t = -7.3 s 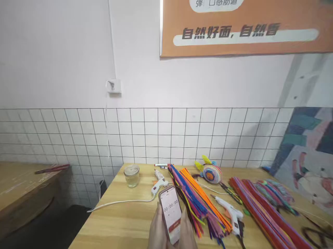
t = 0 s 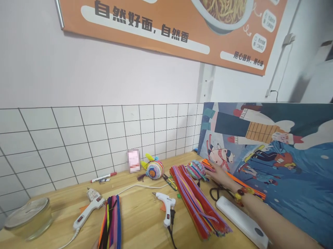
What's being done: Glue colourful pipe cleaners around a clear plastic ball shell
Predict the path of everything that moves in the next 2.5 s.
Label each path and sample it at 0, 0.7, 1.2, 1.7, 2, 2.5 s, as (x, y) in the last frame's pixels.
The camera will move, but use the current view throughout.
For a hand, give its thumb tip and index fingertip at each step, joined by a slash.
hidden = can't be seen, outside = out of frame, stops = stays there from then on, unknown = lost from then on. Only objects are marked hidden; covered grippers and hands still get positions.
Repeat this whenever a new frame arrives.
blue striped pipe-cleaner animal ball: (196, 170) (204, 163) (179, 193) (132, 194) (86, 240) (74, 217)
orange and purple pipe-cleaner bundle: (234, 180) (236, 195) stops
right hand: (206, 170)/(205, 163) (207, 159)/(204, 160) (187, 188)/(178, 186) (137, 188)/(130, 187) (82, 248)/(86, 215) (105, 212)/(115, 194)

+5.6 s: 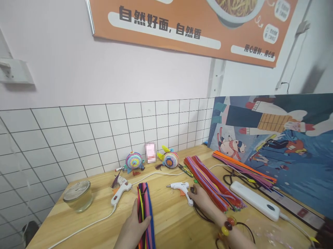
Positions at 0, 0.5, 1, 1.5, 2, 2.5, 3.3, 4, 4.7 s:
multicolour pipe-cleaner bundle (blue, pink, black): (145, 216) (144, 214) (153, 212) (153, 212) (153, 212) (149, 218) (141, 219) stops
clear round plastic tray with beads: (263, 235) (263, 235) (263, 235) (263, 235) (263, 235) (263, 235) (230, 248) (232, 245) (241, 235)
left hand: (145, 216)/(136, 199) (144, 212)/(135, 198) (125, 213)/(123, 206) (115, 208)/(112, 209) (115, 200)/(112, 199) (154, 216)/(152, 212) (141, 216)/(140, 202) (201, 225)/(199, 226) (200, 212)/(203, 217)

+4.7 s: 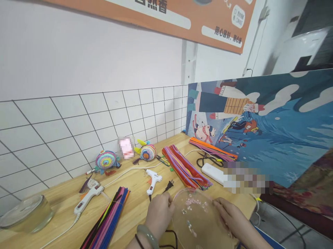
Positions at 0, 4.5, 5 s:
pink pipe-cleaner animal ball with yellow ears: (148, 152) (143, 153) (138, 153)
clear round plastic tray with beads: (200, 218) (171, 142) (171, 142)
left hand: (169, 202)/(173, 206) (139, 151)/(140, 150) (138, 153)/(134, 149)

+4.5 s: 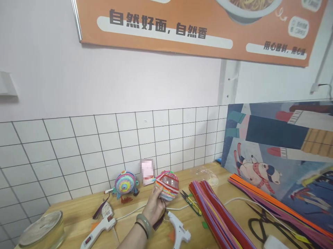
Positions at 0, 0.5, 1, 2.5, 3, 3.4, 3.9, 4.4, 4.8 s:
pink pipe-cleaner animal ball with yellow ears: (167, 185) (161, 187) (161, 206) (153, 240) (152, 240) (154, 246) outside outside outside
left hand: (163, 185)/(165, 182) (162, 191)/(157, 181) (167, 231)/(151, 198) (140, 223)/(143, 222) (142, 222)/(142, 217) (142, 223)/(147, 221) (147, 227)/(151, 225) stops

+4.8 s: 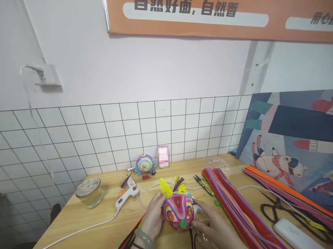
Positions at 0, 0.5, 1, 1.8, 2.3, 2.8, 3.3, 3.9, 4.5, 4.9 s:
blue striped pipe-cleaner animal ball: (145, 164) (145, 164) (145, 164) (145, 164) (146, 165) (146, 166) (147, 176) (144, 178) (144, 162) (146, 165)
pink pipe-cleaner animal ball with yellow ears: (178, 210) (179, 209) (177, 206) (181, 199) (189, 156) (188, 159) stops
left hand: (169, 193)/(171, 191) (178, 204)/(177, 192) (172, 192)/(175, 192) (170, 189)/(166, 178) unknown
right hand: (192, 221)/(190, 200) (191, 217)/(187, 201) (192, 214)/(188, 200) (180, 203)/(181, 178) (190, 154)/(191, 152) (173, 162)/(176, 154) (146, 186)/(149, 164) (146, 195)/(151, 164) (145, 168)/(147, 157) (147, 169)/(148, 162)

